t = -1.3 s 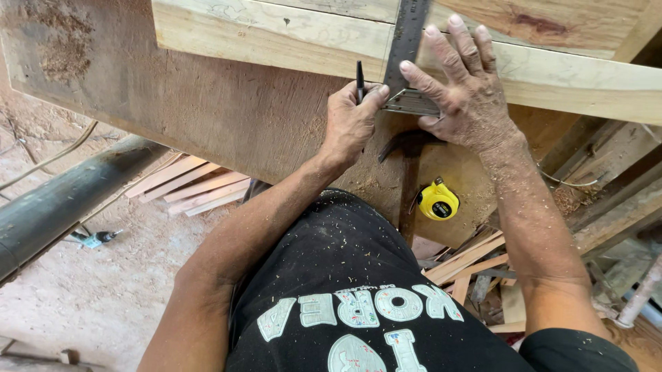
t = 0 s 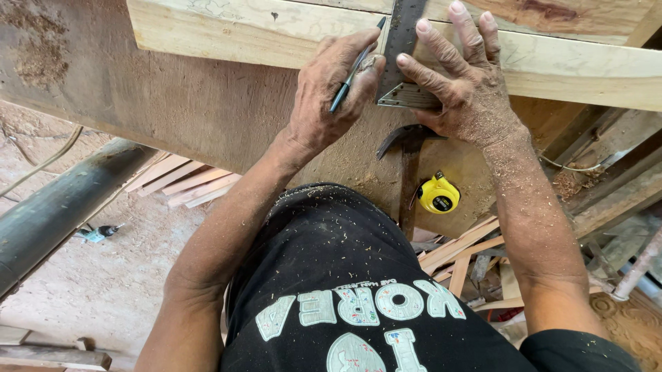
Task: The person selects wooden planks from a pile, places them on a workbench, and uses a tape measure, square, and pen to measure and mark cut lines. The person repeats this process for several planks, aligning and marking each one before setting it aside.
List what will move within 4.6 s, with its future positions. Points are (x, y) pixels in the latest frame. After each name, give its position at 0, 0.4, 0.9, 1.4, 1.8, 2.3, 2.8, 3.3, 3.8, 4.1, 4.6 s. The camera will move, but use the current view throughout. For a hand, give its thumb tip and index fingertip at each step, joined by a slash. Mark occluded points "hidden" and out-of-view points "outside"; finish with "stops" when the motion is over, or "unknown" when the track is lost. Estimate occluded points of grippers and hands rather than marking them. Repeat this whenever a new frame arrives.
black pen: (357, 65) (344, 123) (407, 134) (390, 115) (413, 114) (419, 116) (423, 116) (421, 117) (562, 30) (623, 46) (510, 70)
metal try square: (400, 46) (398, 45) (512, 37) (524, 41) (564, 30) (565, 40) (577, 30) (571, 31) (569, 37) (531, 95) (540, 77)
left hand: (377, 67)/(373, 34) (376, 105)/(366, 109) (403, 142)/(409, 101) (400, 122)/(427, 88) (406, 121)/(443, 85) (411, 128)/(444, 89) (414, 128)/(449, 90) (412, 128)/(446, 90) (578, 45)/(561, 31) (643, 64)/(622, 59) (618, 40)/(607, 41)
right hand: (419, 119)/(402, 65) (419, 119)/(396, 63) (488, 105)/(494, 88) (436, 124)/(425, 126) (462, 111)/(470, 81) (470, 122)/(475, 91) (476, 122)/(483, 90) (475, 123)/(482, 91) (468, 119)/(470, 90) (452, 124)/(455, 97) (460, 123)/(460, 97)

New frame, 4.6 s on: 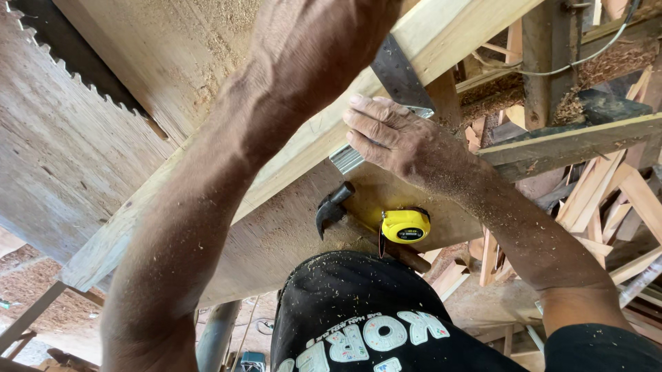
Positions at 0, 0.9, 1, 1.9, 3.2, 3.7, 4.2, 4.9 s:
black pen: (281, 172) (167, 330) outside hidden hidden hidden hidden hidden
metal try square: (393, 70) (418, 195) (425, 200) (384, 194) stops
long pale wooden plank: (331, 126) (331, 126) (331, 126) (331, 126) (235, 179) outside hidden hidden
left hand: (403, 8)/(399, 12) (187, 325)/(172, 318) outside outside (190, 239)/(117, 237) unknown
right hand: (377, 147)/(353, 134) (352, 249)/(354, 229) (355, 233)/(361, 214) (337, 208)/(335, 191) (411, 37)/outside outside (143, 83)/(131, 72) (229, 221)/(204, 209)

